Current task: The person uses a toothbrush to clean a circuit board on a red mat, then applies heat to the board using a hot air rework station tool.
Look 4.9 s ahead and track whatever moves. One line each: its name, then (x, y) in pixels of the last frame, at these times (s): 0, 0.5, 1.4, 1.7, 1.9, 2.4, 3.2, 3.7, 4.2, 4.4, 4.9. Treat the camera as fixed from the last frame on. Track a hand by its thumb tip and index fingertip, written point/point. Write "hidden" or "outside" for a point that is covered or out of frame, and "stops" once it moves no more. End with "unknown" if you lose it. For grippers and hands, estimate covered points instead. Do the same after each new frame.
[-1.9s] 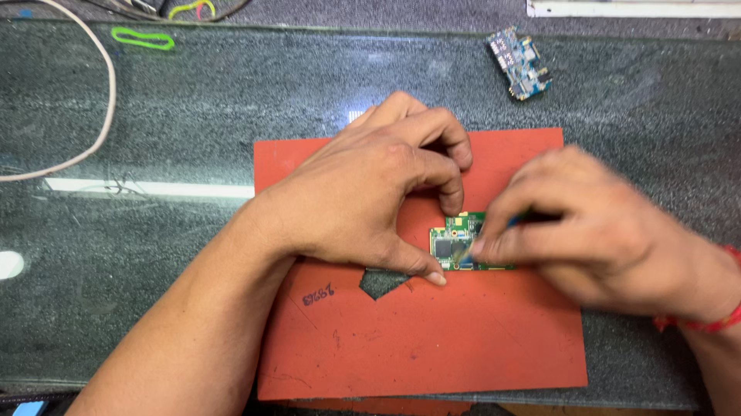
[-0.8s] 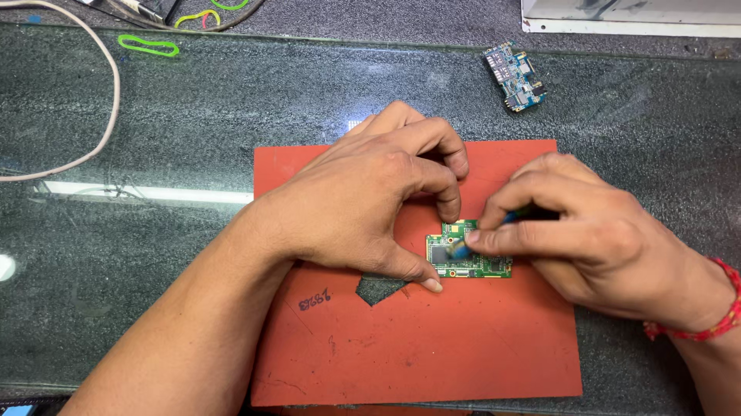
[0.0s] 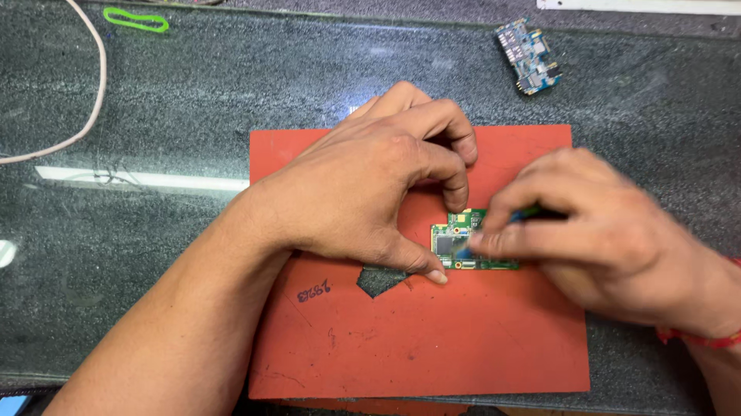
blue and green toothbrush: (519, 216) (517, 204) (509, 222) (535, 203) (535, 203) (549, 205) (533, 208) (542, 203) (538, 205) (540, 201) (546, 198)
right hand: (520, 250)/(484, 250) (522, 230)/(480, 229) (505, 260)/(483, 248) (526, 236)/(501, 228) (534, 232)/(506, 225) (544, 231)/(509, 230) (533, 234)/(497, 230) (538, 233)/(512, 224) (533, 234)/(501, 227) (539, 226)/(506, 222) (536, 225)/(504, 216)

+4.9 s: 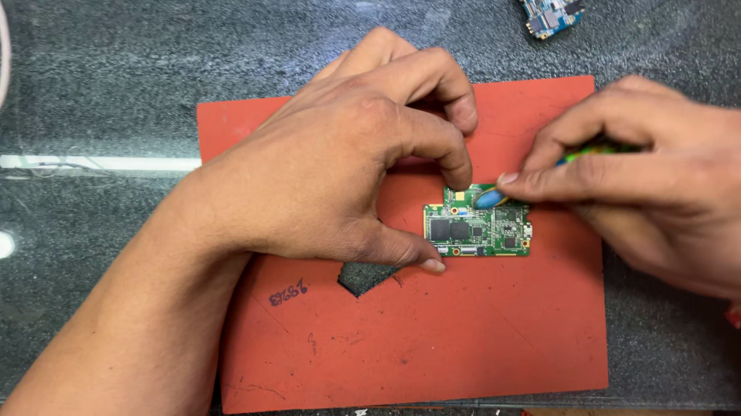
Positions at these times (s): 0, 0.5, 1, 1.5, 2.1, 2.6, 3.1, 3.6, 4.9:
green circuit board: (477, 224) (456, 244) (461, 254) (487, 242) (487, 242) (487, 242) (487, 242) (508, 242) (505, 264)
blue and green toothbrush: (562, 163) (480, 204) (522, 219) (538, 223) (587, 212) (577, 212) (601, 211) hidden (611, 228)
left hand: (427, 278)/(448, 201) (413, 268)/(434, 210) (444, 294)/(427, 234) outside unknown
right hand: (549, 196)/(512, 188) (506, 221)/(481, 224) (538, 254)/(529, 241) (568, 266)/(549, 249) (610, 252)/(608, 231) (607, 259)/(605, 240) (636, 249)/(650, 226) (540, 281)/(563, 211) outside/(737, 343)

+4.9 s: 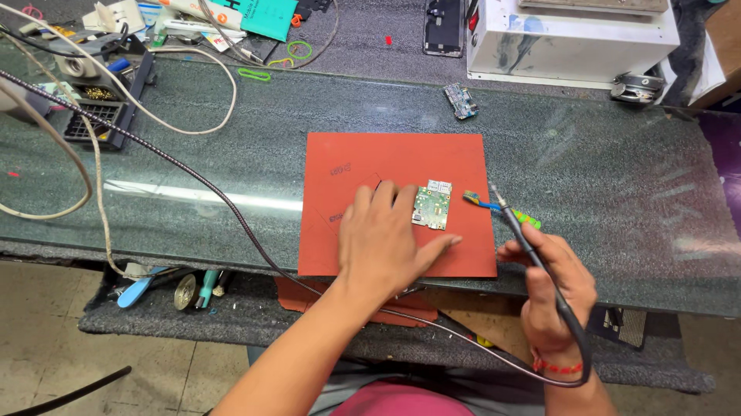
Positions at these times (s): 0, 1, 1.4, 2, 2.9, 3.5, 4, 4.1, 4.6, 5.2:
green circuit board: (432, 206) (440, 230) (437, 229) stops
black corded soldering tool: (535, 260) (497, 285) (505, 282) (490, 287) stops
left hand: (453, 241)/(416, 195) (436, 254)/(422, 225) (431, 252)/(423, 226) (429, 248)/(417, 225) stops
right hand: (546, 279)/(534, 232) (474, 267)/(477, 256) (489, 266)/(488, 248) (460, 257)/(468, 251) (457, 253)/(463, 247) (457, 255)/(464, 248) (458, 255)/(464, 251) (459, 254)/(466, 250) stops

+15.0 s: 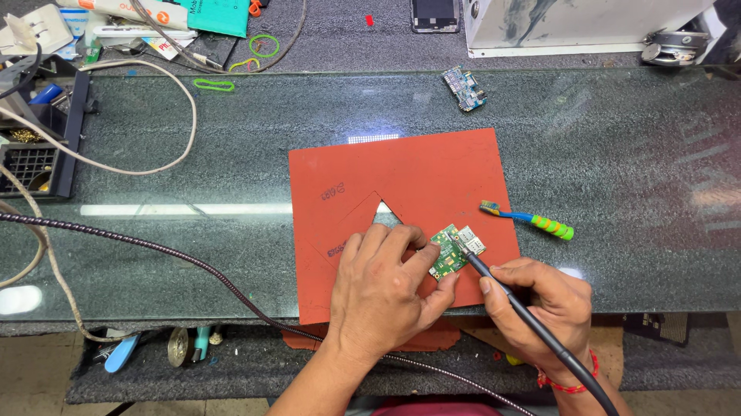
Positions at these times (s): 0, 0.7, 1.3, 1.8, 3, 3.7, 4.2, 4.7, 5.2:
green circuit board: (455, 251) (456, 252) (455, 252) (461, 265) (463, 262) (473, 267) (461, 259) (445, 254) (445, 256)
black corded soldering tool: (523, 312) (522, 312) (540, 301) (577, 281) (565, 272) (567, 274) (562, 276) stops
left hand: (454, 279)/(436, 252) (453, 280)/(435, 251) (448, 273)/(409, 194) (455, 290)/(436, 251) (451, 289)/(440, 240) (460, 302)/(446, 262) (463, 295)/(432, 251) (455, 285)/(424, 225) (449, 280)/(432, 215)
right hand: (488, 279)/(495, 274) (486, 279)/(492, 273) (518, 268)/(525, 264) (553, 264)/(559, 251) (559, 264)/(554, 251) (558, 264)/(555, 250) (551, 266)/(547, 254) stops

